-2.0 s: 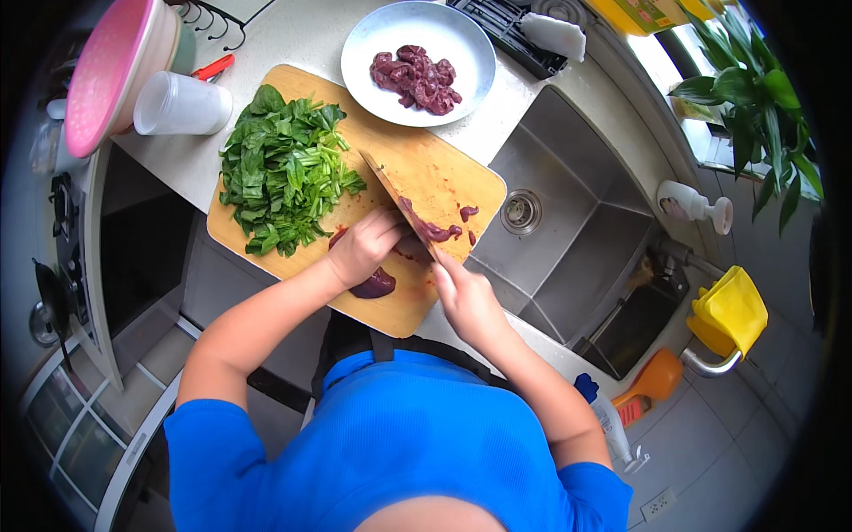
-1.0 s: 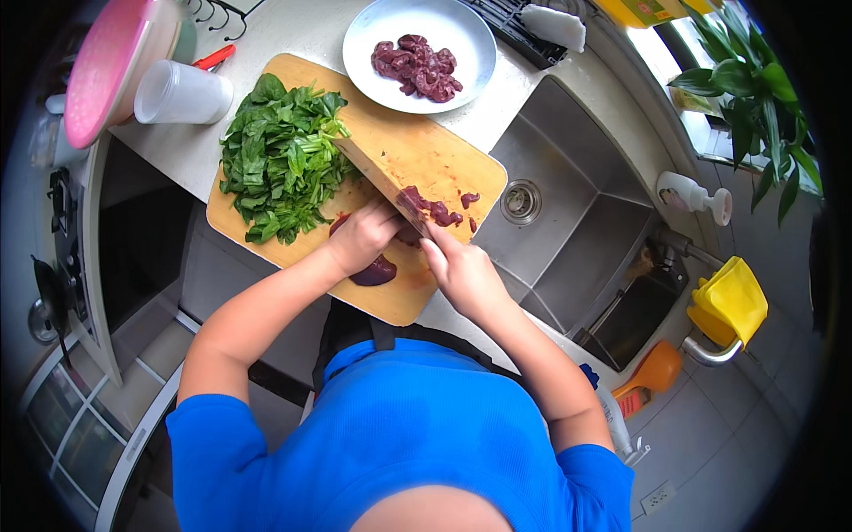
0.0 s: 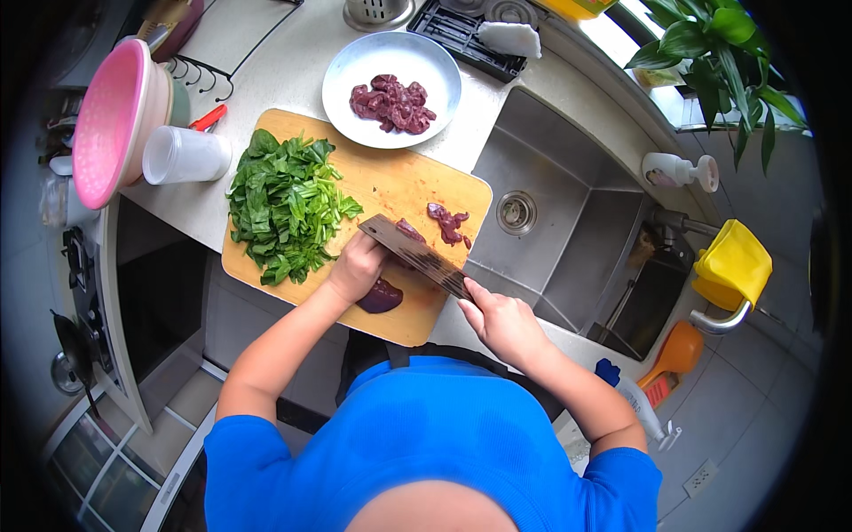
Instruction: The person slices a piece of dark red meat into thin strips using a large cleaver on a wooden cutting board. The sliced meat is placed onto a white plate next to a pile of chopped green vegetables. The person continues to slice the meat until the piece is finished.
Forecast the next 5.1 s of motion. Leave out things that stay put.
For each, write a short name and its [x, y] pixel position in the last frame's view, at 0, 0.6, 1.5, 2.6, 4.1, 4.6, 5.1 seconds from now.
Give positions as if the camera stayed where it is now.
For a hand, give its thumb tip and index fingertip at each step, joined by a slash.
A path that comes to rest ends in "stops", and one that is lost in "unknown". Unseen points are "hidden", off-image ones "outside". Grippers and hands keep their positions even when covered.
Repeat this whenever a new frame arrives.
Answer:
large dark cleaver: [419, 257] [436, 246] [374, 208] [424, 241] [373, 211] [432, 212] [406, 251]
small piece of dark red meat: [406, 239] [416, 239] [406, 255] [413, 244] [395, 256] [406, 235] [405, 243]
left hand: [385, 253]/[393, 241] [399, 252]/[407, 236] [399, 247]/[405, 234] [405, 241]/[414, 229] [395, 250]/[405, 237] [390, 246]/[393, 233] [384, 254]/[395, 240]
right hand: [460, 305]/[470, 282] [476, 295]/[477, 279] [418, 255]/[423, 239] [463, 296]/[467, 277] [408, 260]/[419, 241] [469, 275]/[467, 258] [442, 303]/[451, 278]

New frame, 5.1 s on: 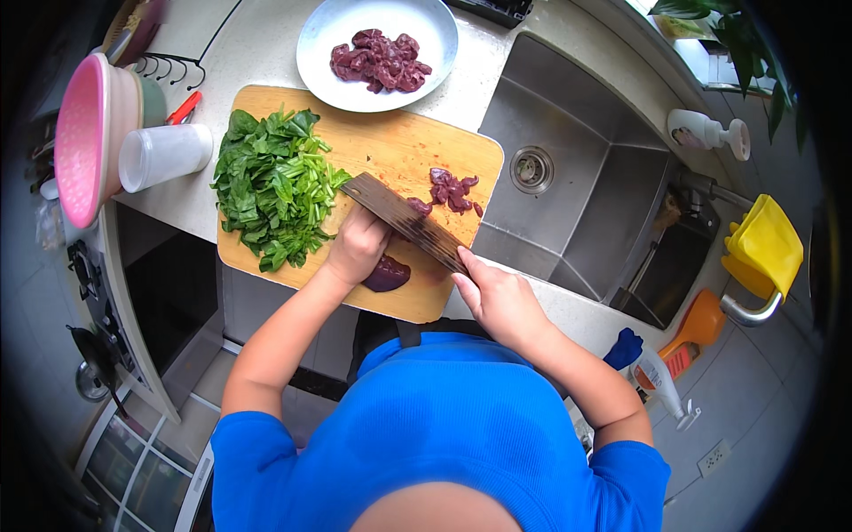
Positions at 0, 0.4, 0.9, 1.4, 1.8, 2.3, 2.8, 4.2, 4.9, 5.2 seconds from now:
large dark cleaver: [410, 223] [353, 182] [413, 205] [413, 225] [408, 215] [350, 171] [437, 182] [371, 173] [431, 194] [441, 185]
small piece of dark red meat: [409, 213] [407, 213] [406, 214] [403, 233] [405, 232] [411, 222] [417, 212] [403, 221] [410, 194] [411, 200]
small bunch of meat slices: [453, 190] [453, 190] [453, 190] [453, 190] [453, 190] [453, 190] [454, 189] [450, 190] [446, 195] [435, 198]
left hand: [387, 227]/[398, 211] [403, 236]/[414, 216] [390, 226]/[397, 211] [390, 223]/[400, 206] [393, 218]/[402, 202] [408, 226]/[410, 212] [408, 235]/[416, 217] [392, 216]/[401, 204] [396, 205]/[397, 187] [405, 203]/[412, 186]
right hand: [453, 280]/[462, 250] [403, 235]/[413, 206] [467, 270]/[468, 245] [463, 281]/[471, 253] [453, 267]/[465, 243] [404, 221]/[409, 204] [473, 258]/[475, 236] [414, 226]/[423, 215] [483, 256]/[479, 241] [488, 251]/[482, 239]

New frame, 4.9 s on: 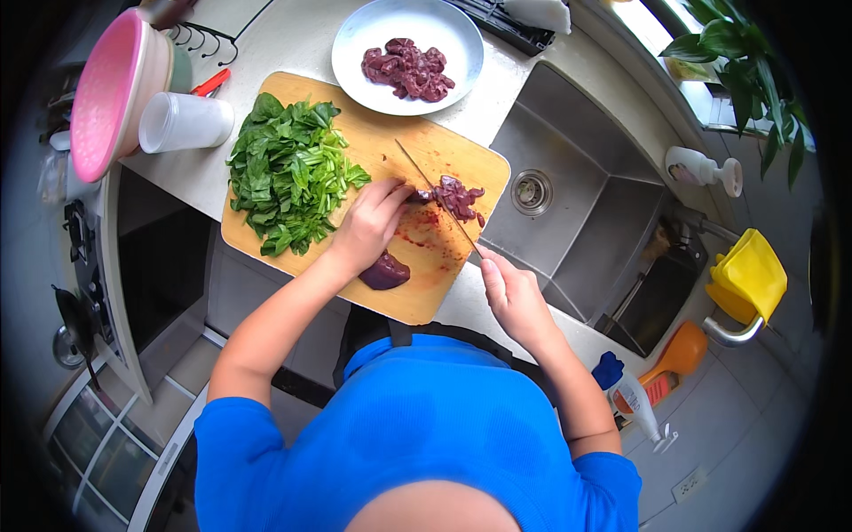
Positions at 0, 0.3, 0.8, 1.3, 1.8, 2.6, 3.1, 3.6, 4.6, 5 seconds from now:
large dark cleaver: [439, 199] [449, 193] [462, 197] [436, 205] [426, 228] [415, 234] [383, 180] [404, 199] [444, 210] [424, 218]
small piece of dark red meat: [418, 198] [418, 205] [405, 208] [413, 215] [404, 216] [403, 214] [405, 224] [402, 211] stops
left hand: [403, 207]/[408, 190] [411, 206]/[421, 191] [383, 228]/[397, 214] [401, 223]/[412, 208] [391, 235]/[401, 217] [392, 228]/[401, 211] [392, 223]/[403, 206] [393, 222]/[403, 208] stops
right hand: [483, 262]/[479, 249] [487, 258]/[482, 248] [497, 255]/[484, 275] [479, 273]/[470, 256] [466, 289]/[460, 278] [454, 295]/[463, 272] [421, 241]/[429, 228] [444, 256]/[446, 241] [473, 273]/[462, 278] [455, 282]/[451, 272]

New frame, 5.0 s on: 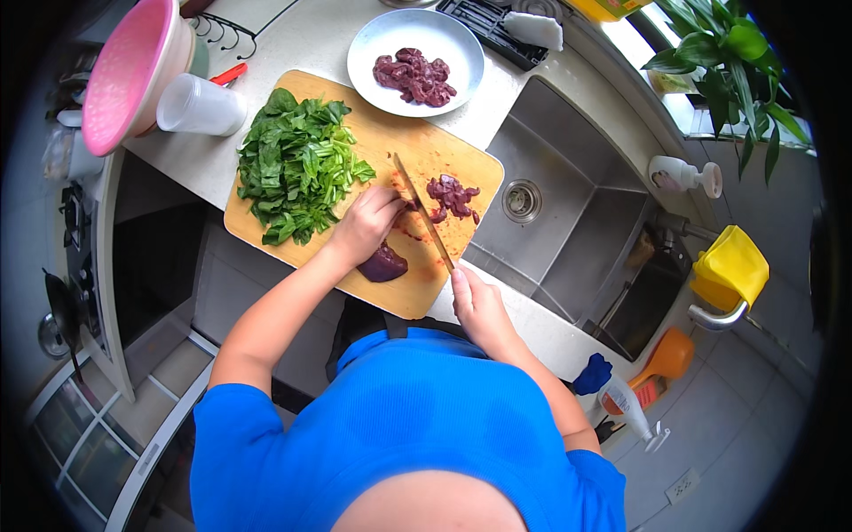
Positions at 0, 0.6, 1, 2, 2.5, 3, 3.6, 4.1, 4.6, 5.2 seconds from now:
large dark cleaver: [425, 214] [442, 201] [483, 190] [493, 214] [435, 216] [472, 109] [521, 145] [519, 154] [532, 171] [527, 168]
small bunch of meat slices: [453, 197] [453, 198] [452, 199] [437, 207] [416, 204] [413, 143] [411, 79] hidden hidden hidden
large pile of meat slices: [414, 77] [414, 77] [414, 77] [414, 77] [414, 77] [414, 77] [414, 77] [426, 78] [423, 78] [422, 48]
left hand: [395, 213]/[402, 202] [407, 208]/[413, 200] [409, 209]/[417, 198] [416, 189]/[419, 174] [414, 191]/[418, 177] [420, 46]/[424, 42] [394, 100]/[401, 91] [436, 90]/[441, 77] [393, 103]/[410, 65] [427, 71]/[434, 64]
right hand: [452, 274]/[447, 268] [464, 260]/[463, 250] [492, 259]/[500, 243] [508, 252]/[508, 269] [452, 255]/[456, 268] [489, 156]/[490, 177] [532, 196]/[529, 213] [528, 209]/[526, 225] [536, 228]/[536, 244] [533, 227]/[533, 243]

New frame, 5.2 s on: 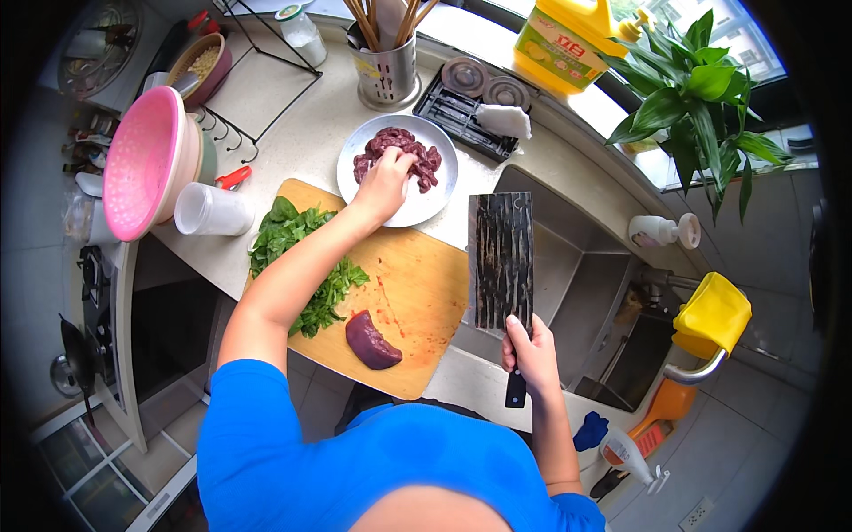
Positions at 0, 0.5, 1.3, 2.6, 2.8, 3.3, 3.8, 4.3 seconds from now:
large dark cleaver: [501, 262] [494, 264] [472, 308] [474, 321] [472, 316] [449, 305] [486, 302] [505, 306]
large chunk of dark red meat: [371, 342] [371, 342] [376, 346] [405, 325] [413, 308] [410, 306] [408, 311] [401, 311]
left hand: [409, 174]/[414, 166] [389, 185]/[388, 159] [365, 340]/[374, 307] [394, 302]/[398, 277] [408, 318]/[409, 299] [407, 326]/[410, 314] [394, 336]/[406, 317] [384, 304]/[398, 299]
right hand: [508, 316]/[509, 329] [504, 319]/[505, 331] [484, 366]/[487, 365] [479, 375]/[481, 374] [476, 371]/[479, 362] [472, 374]/[474, 344] [488, 363]/[490, 342] [498, 364]/[498, 352]

